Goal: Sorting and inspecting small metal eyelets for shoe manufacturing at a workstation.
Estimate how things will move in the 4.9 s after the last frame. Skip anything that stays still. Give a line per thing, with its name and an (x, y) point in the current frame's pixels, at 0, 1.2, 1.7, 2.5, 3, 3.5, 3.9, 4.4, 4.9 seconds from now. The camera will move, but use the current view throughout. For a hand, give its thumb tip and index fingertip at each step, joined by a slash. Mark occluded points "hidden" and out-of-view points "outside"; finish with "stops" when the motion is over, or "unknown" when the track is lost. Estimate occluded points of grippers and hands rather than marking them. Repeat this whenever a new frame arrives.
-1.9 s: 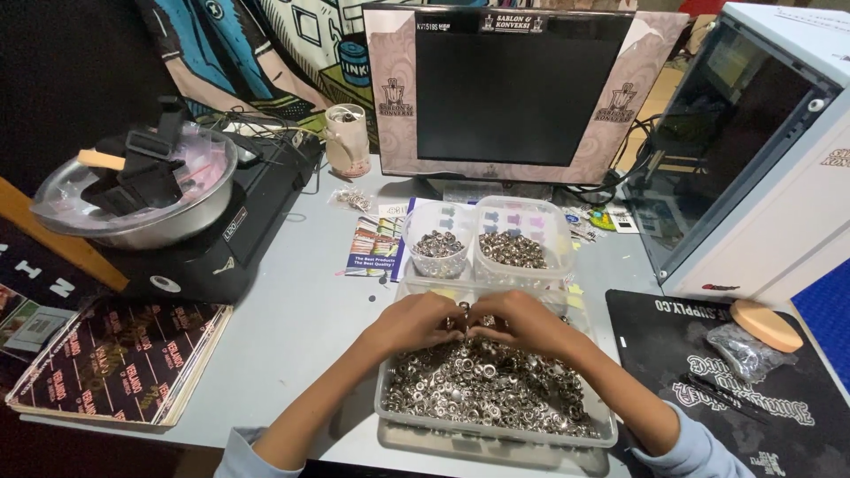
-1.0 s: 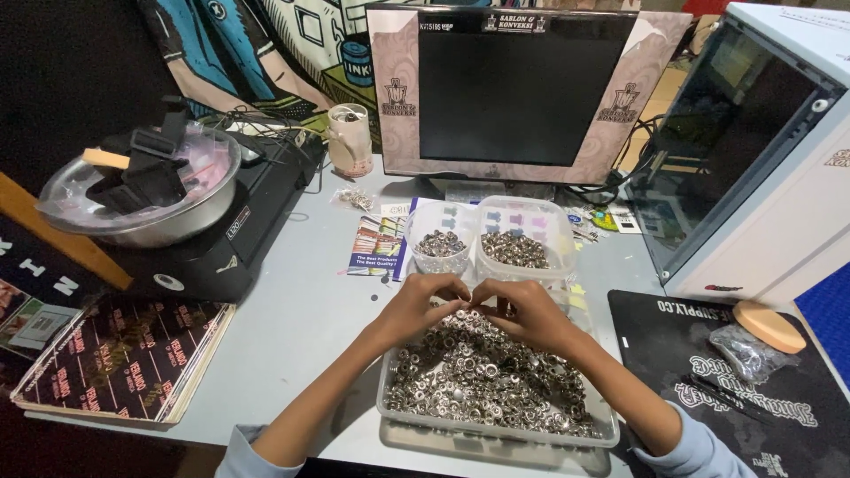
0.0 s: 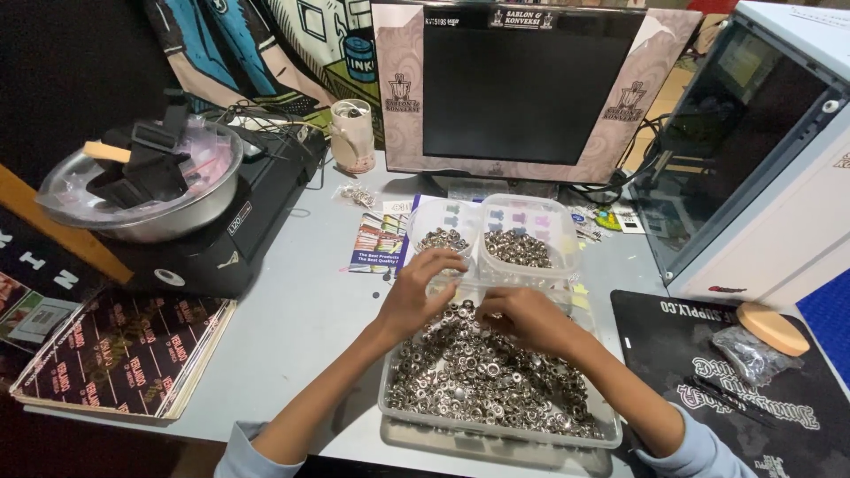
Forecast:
small metal eyelet: hidden hidden (477, 305) (463, 289) hidden hidden hidden hidden hidden
left hand: (458, 283)/(467, 269) (447, 278)/(459, 242) (471, 309)/(477, 287) (457, 293)/(470, 287) (457, 280)/(465, 245) (459, 288)/(465, 274) (474, 307)/(479, 298) (478, 331)/(482, 319) (483, 330)/(485, 315)
right hand: (491, 322)/(479, 325) (505, 330)/(498, 327) (488, 310)/(480, 302) (491, 325)/(473, 311) (481, 413)/(452, 373) (552, 395)/(531, 388) (523, 347)/(505, 340) (514, 333)/(496, 320) (504, 341)/(492, 331)

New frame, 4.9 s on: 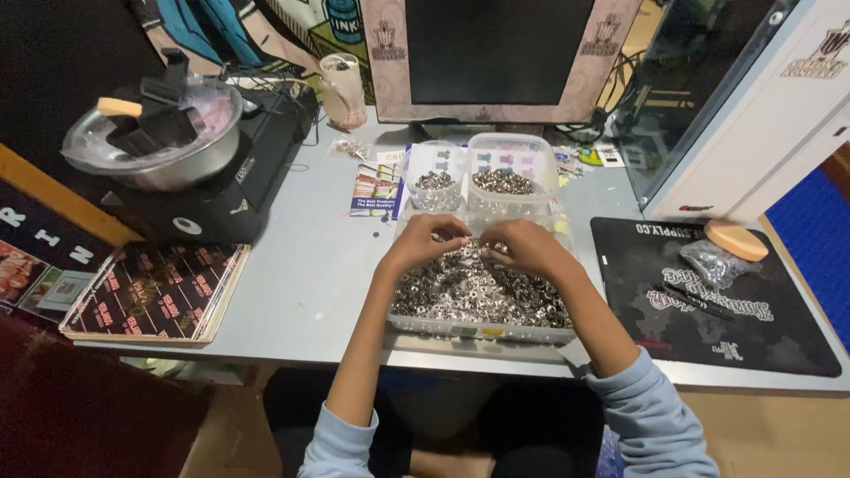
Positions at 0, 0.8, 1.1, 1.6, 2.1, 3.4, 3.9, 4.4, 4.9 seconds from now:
small metal eyelet: hidden hidden hidden hidden hidden (470, 236) (495, 204) hidden hidden
left hand: (469, 243)/(471, 232) (466, 254)/(469, 245) (467, 254)/(470, 245) (465, 253)/(468, 245) (466, 247)/(467, 234) (453, 220)/(460, 211) (459, 248)/(464, 236) (456, 256)/(464, 247) (454, 266)/(464, 260)
right hand: (489, 254)/(479, 247) (478, 260)/(473, 252) (476, 263)/(475, 254) (481, 265)/(476, 252) (474, 250)/(469, 237) (485, 246)/(470, 237) (495, 211)/(492, 205) (497, 207)/(497, 190) (496, 261)/(512, 260)

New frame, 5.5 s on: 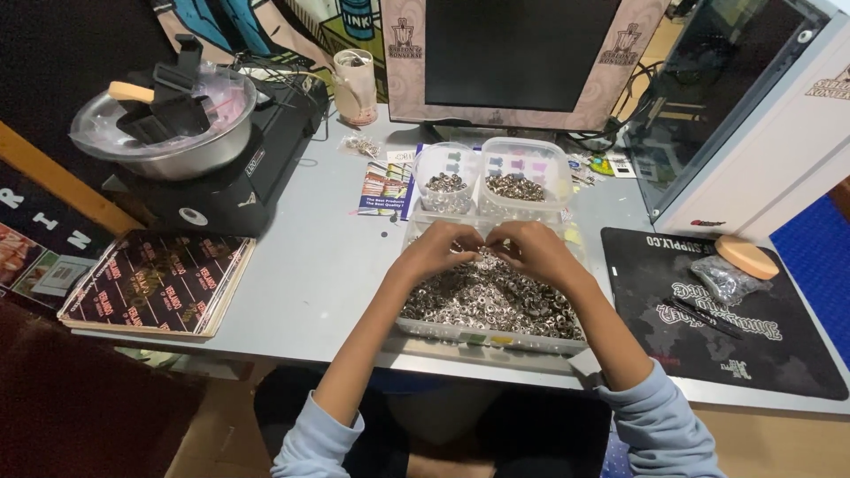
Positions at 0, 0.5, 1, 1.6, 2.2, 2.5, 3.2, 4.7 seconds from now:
small metal eyelet: (482, 247) (476, 237) (463, 220) hidden hidden hidden hidden hidden
small metal eyelet: hidden hidden hidden (496, 249) (484, 233) (478, 226) hidden hidden
left hand: (478, 260)/(484, 249) (471, 241)/(473, 235) (469, 222)/(457, 224) (475, 233)/(475, 216) (480, 238)/(483, 228) (477, 232)/(479, 223) (442, 170)/(450, 160) (479, 226)/(482, 213)
right hand: (498, 254)/(484, 244) (498, 250)/(491, 245) (506, 285)/(505, 280) (500, 255)/(490, 249) (495, 247)/(488, 231) (520, 253)/(524, 251) (521, 261)/(504, 254) (521, 250)/(510, 249)

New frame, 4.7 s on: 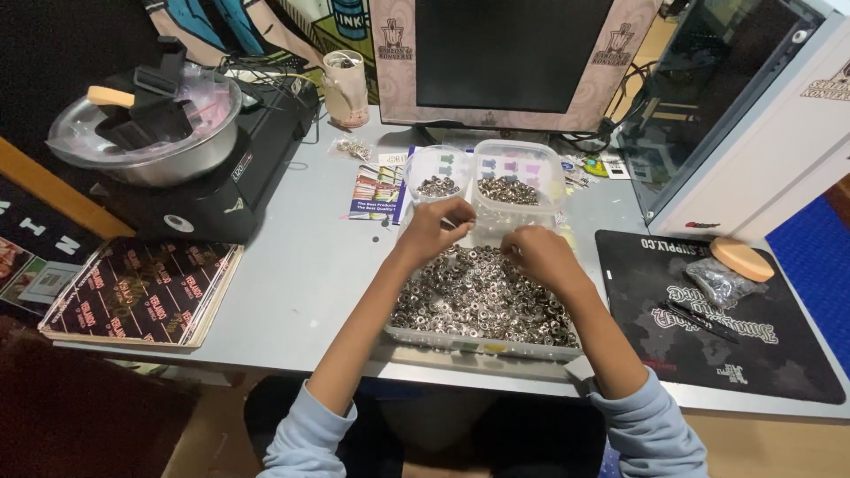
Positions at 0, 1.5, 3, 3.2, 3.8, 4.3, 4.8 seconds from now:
small metal eyelet: hidden hidden (472, 249) (456, 205) hidden hidden hidden
small metal eyelet: hidden hidden hidden hidden hidden (471, 269) (480, 236)
left hand: (471, 229)/(474, 216) (468, 269)/(475, 260) (467, 254)/(473, 247) (455, 209)/(460, 205) (447, 203)/(456, 200) (464, 232)/(472, 230) (475, 250)/(485, 226)
right hand: (514, 254)/(503, 253) (501, 223)/(501, 214) (487, 269)/(477, 262) (486, 272)/(473, 264) (482, 275)/(467, 269) (479, 277)/(471, 274) (483, 241)/(487, 238)

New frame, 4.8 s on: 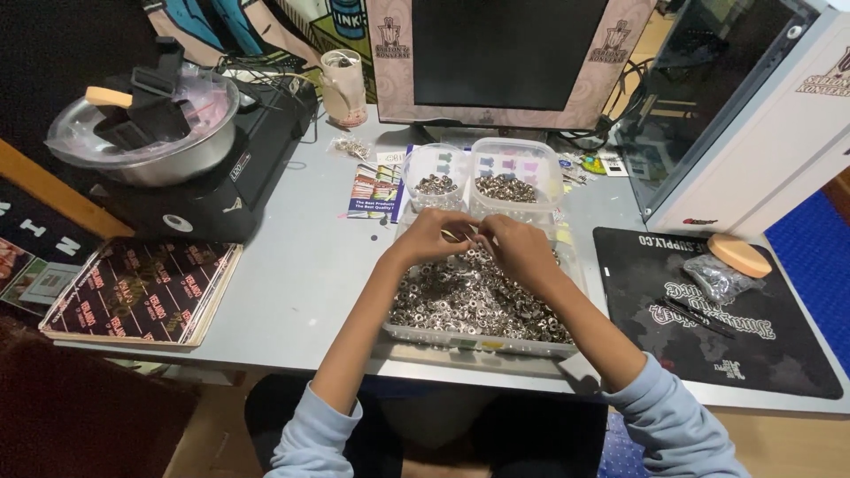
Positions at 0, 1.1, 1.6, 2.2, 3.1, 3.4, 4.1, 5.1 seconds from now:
small metal eyelet: hidden hidden (475, 223) (460, 214) hidden hidden hidden hidden
small metal eyelet: hidden hidden hidden hidden hidden hidden (483, 224) (458, 201)
left hand: (471, 248)/(482, 225) (442, 203)/(456, 191) (474, 232)/(479, 214) (458, 218)/(465, 210) (446, 208)/(457, 198) (447, 209)/(457, 201) (478, 225)/(486, 216) (455, 205)/(460, 200)
right hand: (480, 240)/(483, 237) (476, 273)/(471, 265) (480, 242)/(478, 236) (491, 238)/(484, 233) (508, 333)/(516, 306) (484, 325)/(482, 304) (485, 238)/(472, 241) (515, 246)/(512, 237)

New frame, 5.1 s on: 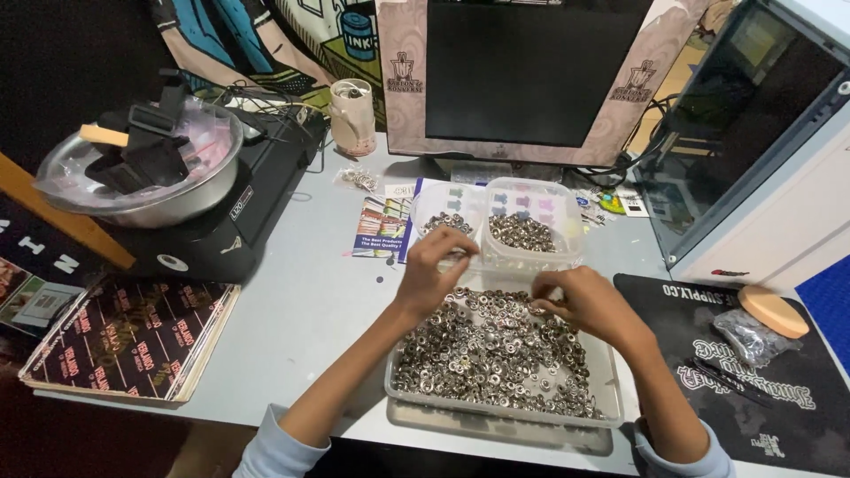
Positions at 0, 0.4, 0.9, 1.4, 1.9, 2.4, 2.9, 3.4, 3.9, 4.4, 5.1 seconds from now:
left hand: (470, 257)/(477, 253) (434, 242)/(445, 227) (487, 306)/(498, 293) (492, 356)/(484, 335) (482, 357)/(483, 342) (485, 313)/(481, 307) (481, 316)/(481, 308) (488, 311)/(505, 292) (484, 336)/(491, 328) (475, 346)/(482, 340) (489, 335)/(491, 327)
right hand: (536, 306)/(532, 295) (545, 320)/(544, 313) (515, 308)/(503, 299) (518, 294)/(508, 293) (533, 273)/(534, 231) (498, 361)/(486, 337) (514, 298)/(506, 288) (512, 293)/(505, 284) (551, 254)/(554, 225) (521, 329)/(503, 324) (511, 294)/(509, 289)

